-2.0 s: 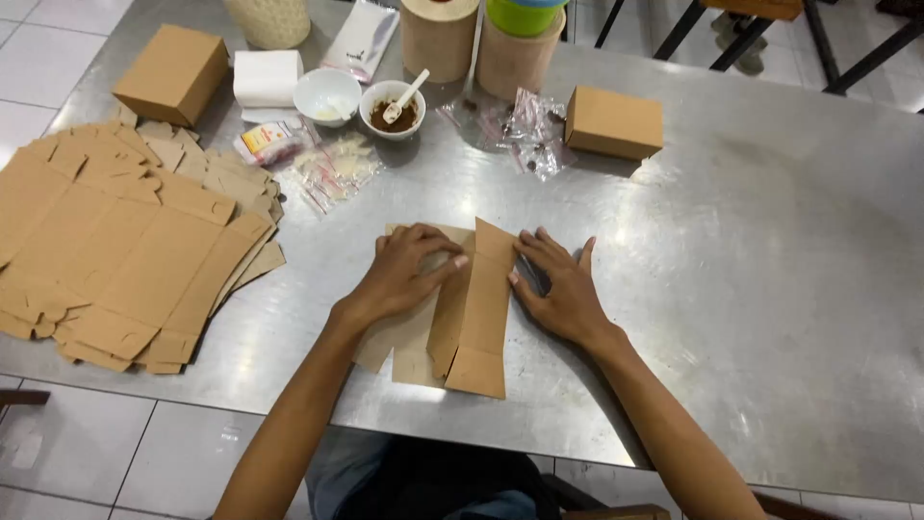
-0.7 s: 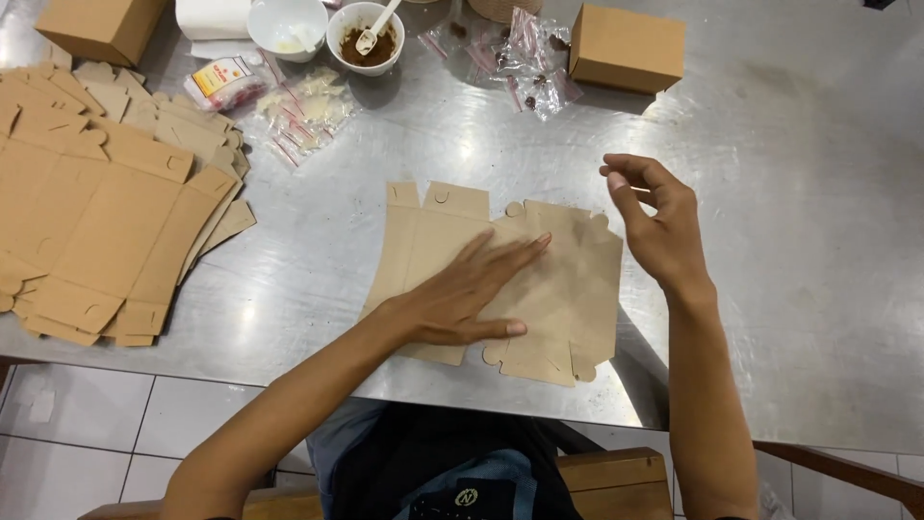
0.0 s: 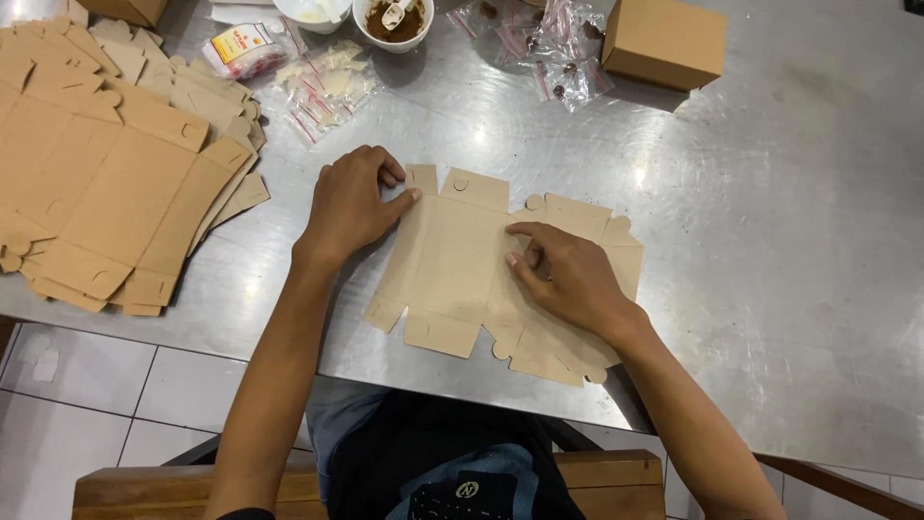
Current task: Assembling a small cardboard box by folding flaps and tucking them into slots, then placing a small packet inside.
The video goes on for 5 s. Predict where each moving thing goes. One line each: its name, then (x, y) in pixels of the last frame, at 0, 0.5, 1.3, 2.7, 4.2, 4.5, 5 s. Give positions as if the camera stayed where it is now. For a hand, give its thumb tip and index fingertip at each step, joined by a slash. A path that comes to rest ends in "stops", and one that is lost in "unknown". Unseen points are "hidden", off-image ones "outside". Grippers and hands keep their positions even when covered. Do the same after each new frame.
brown cardboard box blank: (498, 274) (502, 274) (485, 251) (494, 252) stops
left hand: (408, 195)/(400, 179) (422, 207)/(403, 172) (401, 135)/(426, 154) (443, 216)/(443, 178) (443, 199)/(440, 155) (443, 193)/(438, 145) (432, 259)/(432, 192)
right hand: (519, 258)/(511, 231) (519, 257)/(516, 215) (506, 258)/(498, 246) (476, 287)/(466, 237) stops

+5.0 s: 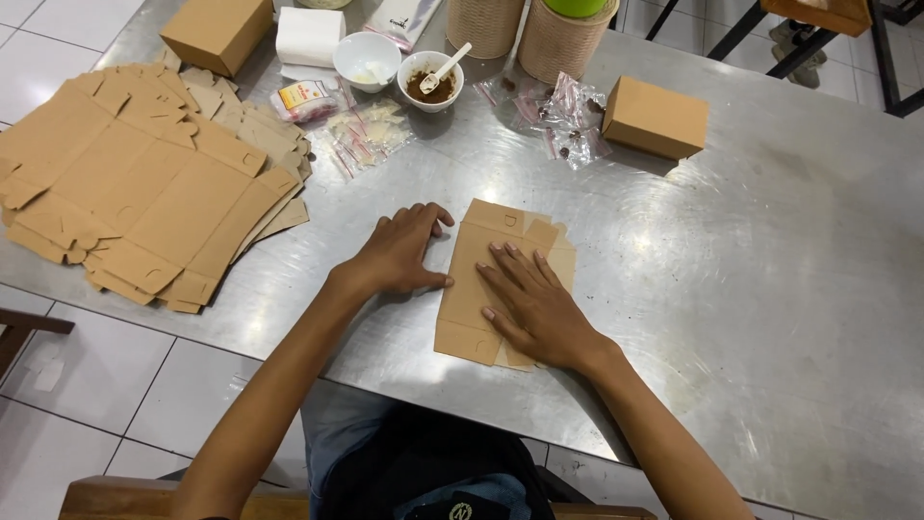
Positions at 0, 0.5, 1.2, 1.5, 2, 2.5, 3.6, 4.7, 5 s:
left hand: (443, 284)/(448, 226) (438, 304)/(445, 236) (448, 263)/(454, 205) (452, 262)/(458, 201) (460, 227)/(460, 179) (452, 258)/(456, 203) (441, 292)/(449, 235) (455, 234)/(454, 187) (453, 242)/(458, 192)

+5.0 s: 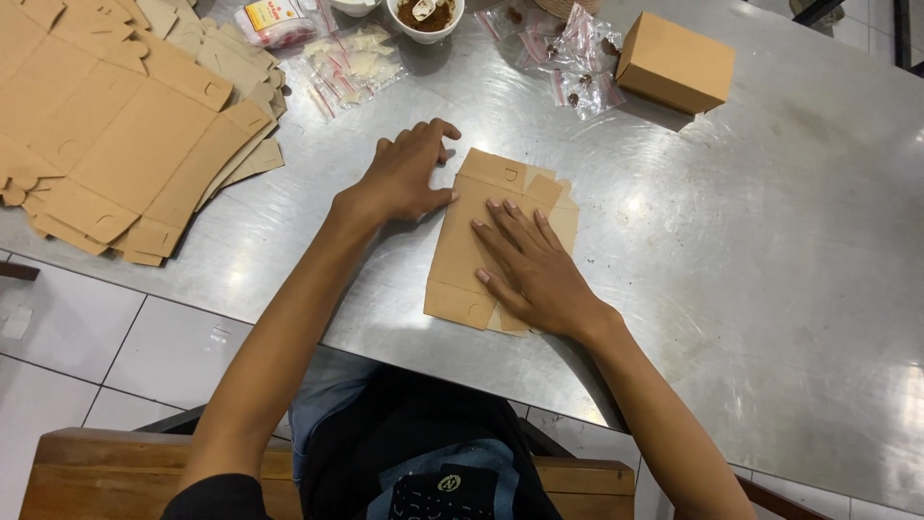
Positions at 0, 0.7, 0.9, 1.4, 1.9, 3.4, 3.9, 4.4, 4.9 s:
brown cardboard box blank: (497, 243) (497, 244) (499, 243) (514, 238) (513, 223) (496, 164) (486, 168) stops
left hand: (448, 196)/(455, 140) (423, 285)/(433, 217) (422, 286)/(433, 218) (490, 330)/(486, 242) (431, 228)/(441, 234) (516, 190)/(529, 188) (527, 215)/(534, 218) (532, 222)/(538, 223) (530, 224)/(537, 221)
right hand: (479, 275)/(470, 225) (480, 275)/(472, 226) (480, 275)/(472, 227) (595, 195)/(582, 177) (596, 197)/(583, 184) (581, 216)/(582, 213) (553, 227)/(564, 234) (552, 234)/(561, 238) (549, 227)/(556, 228)

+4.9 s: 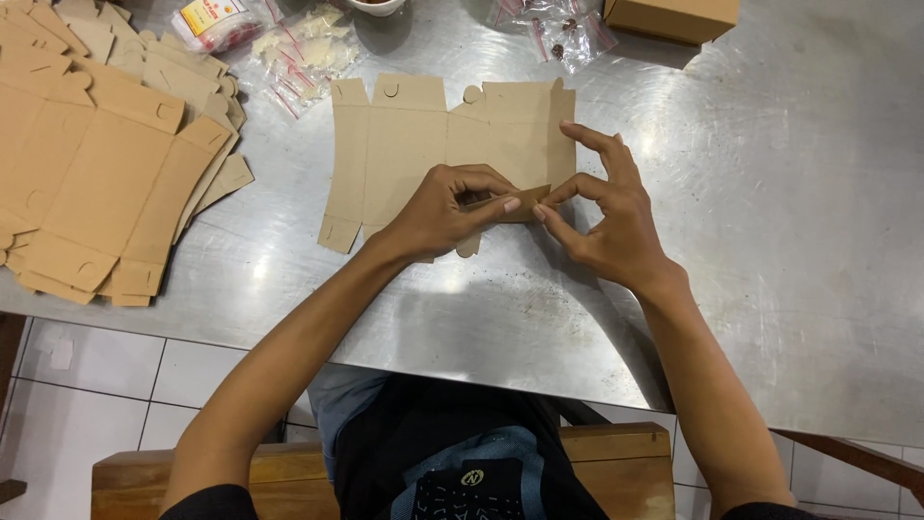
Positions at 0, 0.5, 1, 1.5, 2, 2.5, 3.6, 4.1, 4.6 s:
brown cardboard box blank: (459, 155) (461, 156) (459, 157) (459, 156) (469, 174) (447, 189) (454, 154) (486, 135) (533, 134)
left hand: (518, 207)/(525, 202) (520, 219)/(526, 213) (520, 224)/(524, 218) (518, 223)/(521, 216) (531, 260)/(533, 230) (513, 149)/(506, 60) (530, 175)/(521, 136) (529, 183)/(484, 118) (549, 190)/(547, 150)
right hand: (540, 206)/(547, 207) (536, 213)/(544, 215) (527, 225)/(538, 221) (530, 223)/(534, 207) (581, 182)/(601, 119) (564, 202)/(567, 177) (586, 176)/(548, 146) (574, 182)/(572, 182) (577, 190)/(590, 197)

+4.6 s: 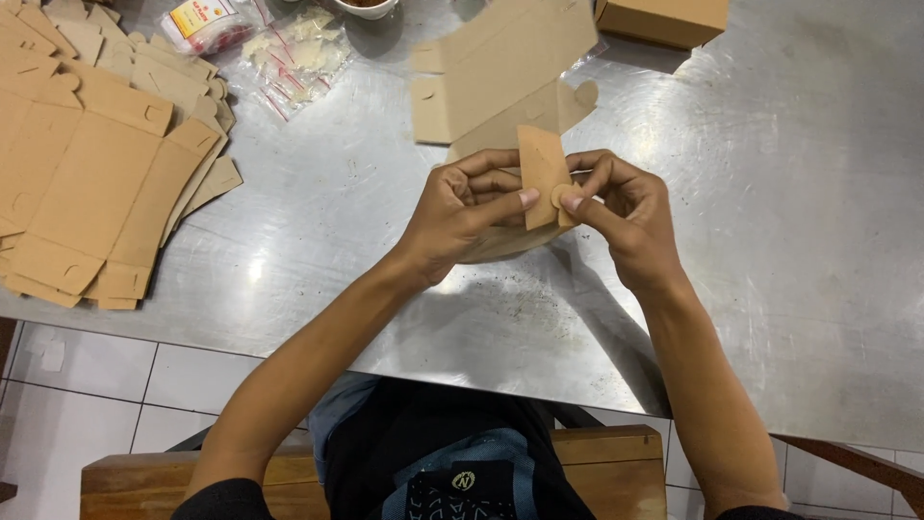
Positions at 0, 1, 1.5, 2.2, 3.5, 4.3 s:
brown cardboard box blank: (520, 142) (551, 146) (521, 149) (487, 149) (498, 160) (487, 156)
left hand: (536, 198)/(534, 157) (538, 201)/(538, 168) (526, 196)/(524, 155) (541, 203)/(542, 177) (534, 203)/(532, 169) (454, 160)/(502, 160)
right hand: (564, 197)/(577, 205) (560, 196)/(578, 196) (524, 237)/(575, 156) (540, 213)/(562, 151) (580, 172)/(592, 125) (544, 216)/(555, 167)

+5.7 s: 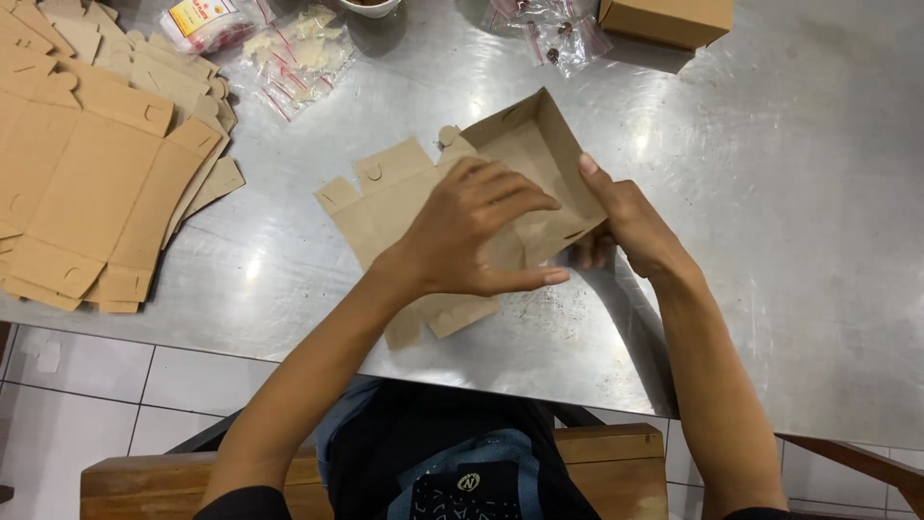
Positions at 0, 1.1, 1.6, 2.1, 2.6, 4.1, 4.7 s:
brown cardboard box blank: (484, 195) (499, 179) (508, 168) (499, 169) (500, 171) (481, 119) (594, 150)
left hand: (562, 282)/(557, 213) (533, 185)/(536, 170) (542, 201)/(543, 183) (545, 204)/(540, 182) (550, 206)/(531, 151) (516, 198)/(520, 201) (511, 218)/(564, 171)
right hand: (580, 156)/(575, 249) (552, 202)/(561, 202) (564, 194)/(575, 196) (568, 178)/(572, 172) (572, 173)/(571, 161) (621, 174)/(599, 109) (557, 208)/(629, 113)

